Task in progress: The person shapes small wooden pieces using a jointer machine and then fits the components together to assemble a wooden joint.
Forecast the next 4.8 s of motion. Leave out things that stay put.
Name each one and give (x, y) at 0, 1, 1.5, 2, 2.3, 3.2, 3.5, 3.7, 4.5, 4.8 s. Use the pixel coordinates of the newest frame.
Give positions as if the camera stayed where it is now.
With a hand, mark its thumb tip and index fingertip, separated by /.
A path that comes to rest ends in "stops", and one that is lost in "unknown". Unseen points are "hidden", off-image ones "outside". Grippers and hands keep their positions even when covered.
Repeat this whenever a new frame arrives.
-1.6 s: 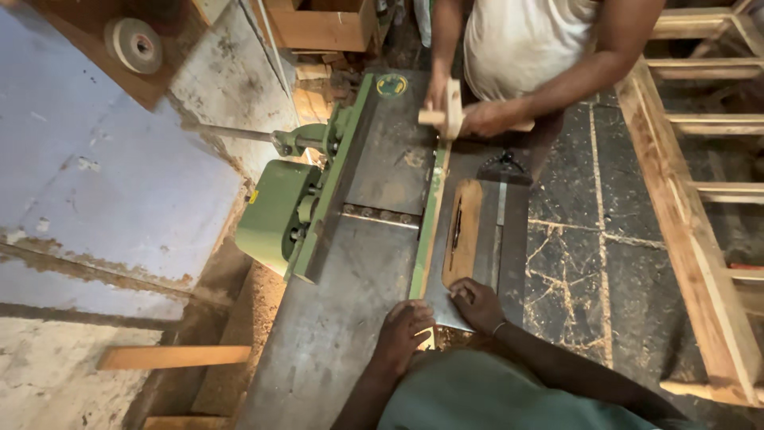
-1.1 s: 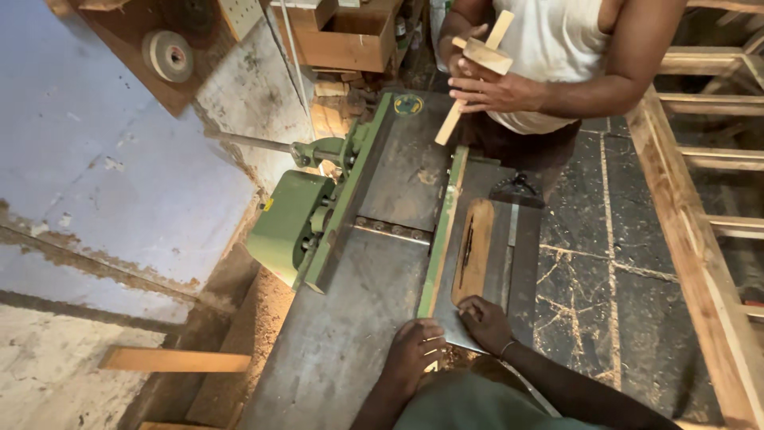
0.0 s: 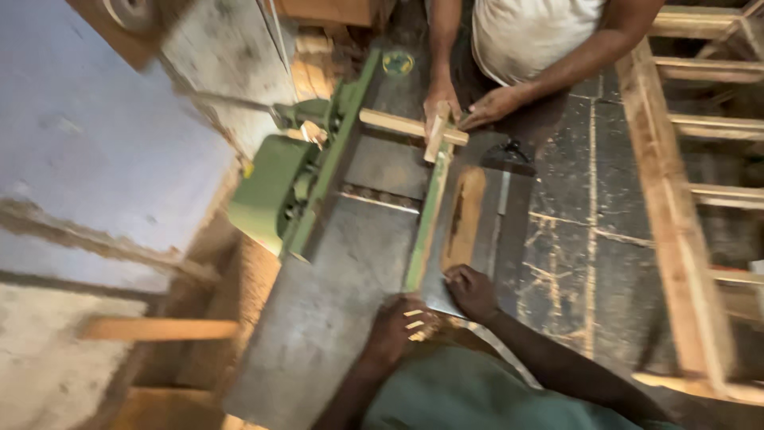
left hand: (410, 293)/(420, 290) (417, 296)/(422, 297) (429, 292)/(432, 293) (437, 267)/(431, 260) (442, 261)/(419, 224) (441, 250)/(426, 219) (442, 245)/(420, 211) (439, 247)/(416, 212) stops
right hand: (435, 265)/(435, 257) (437, 271)/(439, 262) (442, 277)/(443, 266) (448, 280)/(444, 269) (448, 280)/(444, 268) (447, 277)/(444, 269) (442, 275)/(442, 269) stops

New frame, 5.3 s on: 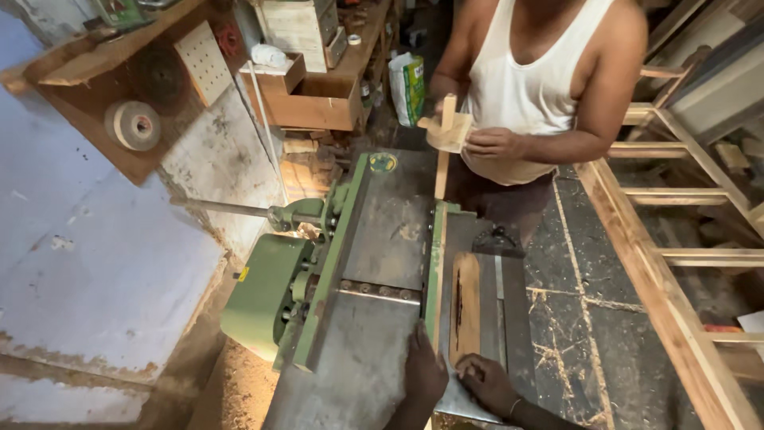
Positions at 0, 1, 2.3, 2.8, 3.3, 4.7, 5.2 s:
black miter gauge with metal bar: (498, 242) (498, 242) (496, 240) (483, 280) (486, 375) (490, 404) (476, 394)
left hand: (443, 348)/(418, 312) (446, 345)/(423, 305) (463, 321)/(435, 290) (524, 374)/(491, 357) (542, 399)/(491, 374) (507, 425)/(496, 382) (514, 400)/(490, 378)
right hand: (450, 365)/(449, 361) (450, 366)/(449, 360) (511, 243)/(517, 216) (520, 282)/(516, 272) (508, 369)/(518, 354) (482, 360)/(489, 360) (486, 362)/(488, 358)

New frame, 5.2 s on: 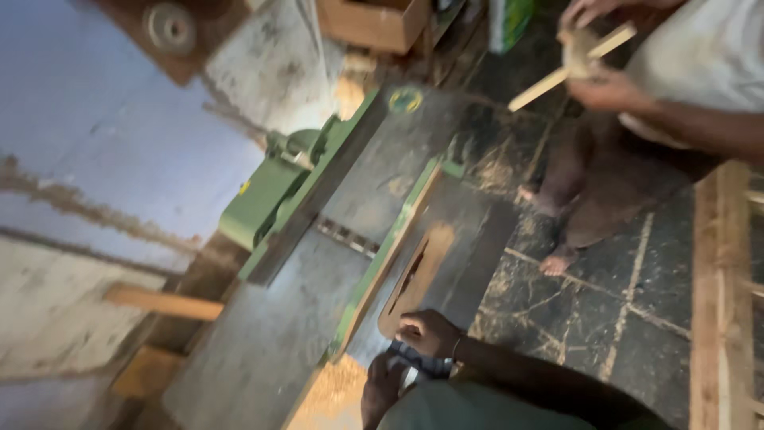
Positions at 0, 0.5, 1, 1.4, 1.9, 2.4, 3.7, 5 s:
left hand: (422, 378)/(409, 351) (422, 348)/(421, 330) (425, 368)/(428, 334) (428, 367)/(422, 329) (425, 363)/(415, 328) (422, 361)/(404, 328) (424, 360)/(396, 338) (429, 365)/(403, 345)
right hand: (398, 337)/(406, 334) (411, 341)/(418, 328) (421, 356)/(415, 337) (407, 353)/(414, 323) (397, 350)/(405, 324) (427, 345)/(420, 322) (415, 327)/(411, 313) (415, 353)/(406, 336)

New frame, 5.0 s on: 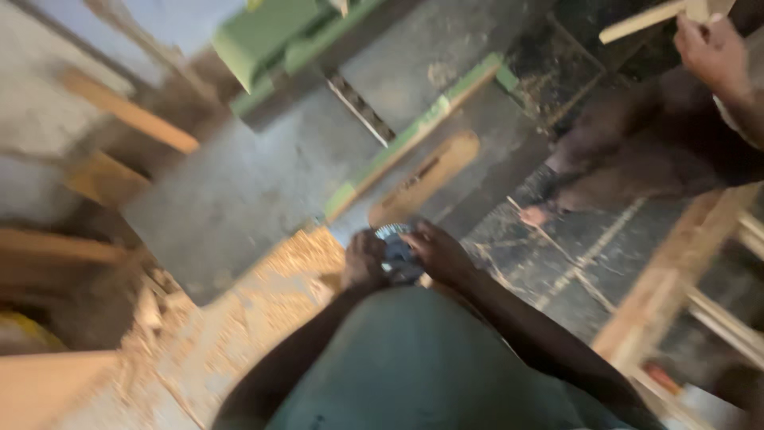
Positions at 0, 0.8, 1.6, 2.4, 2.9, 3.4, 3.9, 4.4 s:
black miter gauge with metal bar: (398, 252) (398, 244) (405, 250) (407, 260) (414, 263) (404, 267) (397, 265) (399, 262)
left hand: (408, 265)/(389, 240) (404, 231)/(393, 216) (402, 229)/(409, 212) (407, 270)/(403, 220) (413, 266)/(400, 220) (408, 266)/(396, 222) (420, 259)/(413, 212) (419, 259)/(413, 213)
right hand: (402, 250)/(398, 232) (404, 249)/(398, 237) (407, 257)/(413, 243) (395, 259)/(392, 245) (376, 266)/(395, 253) (379, 233)/(392, 237) (370, 220)/(376, 216) (377, 218)/(386, 203)

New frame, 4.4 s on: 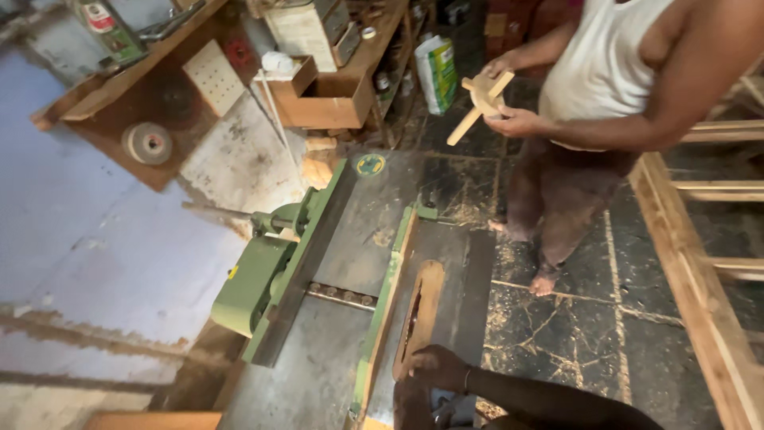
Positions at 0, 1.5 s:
left hand: (458, 389)/(426, 350) (457, 404)/(426, 367)
right hand: (401, 374)/(401, 357) (390, 363)/(396, 359)

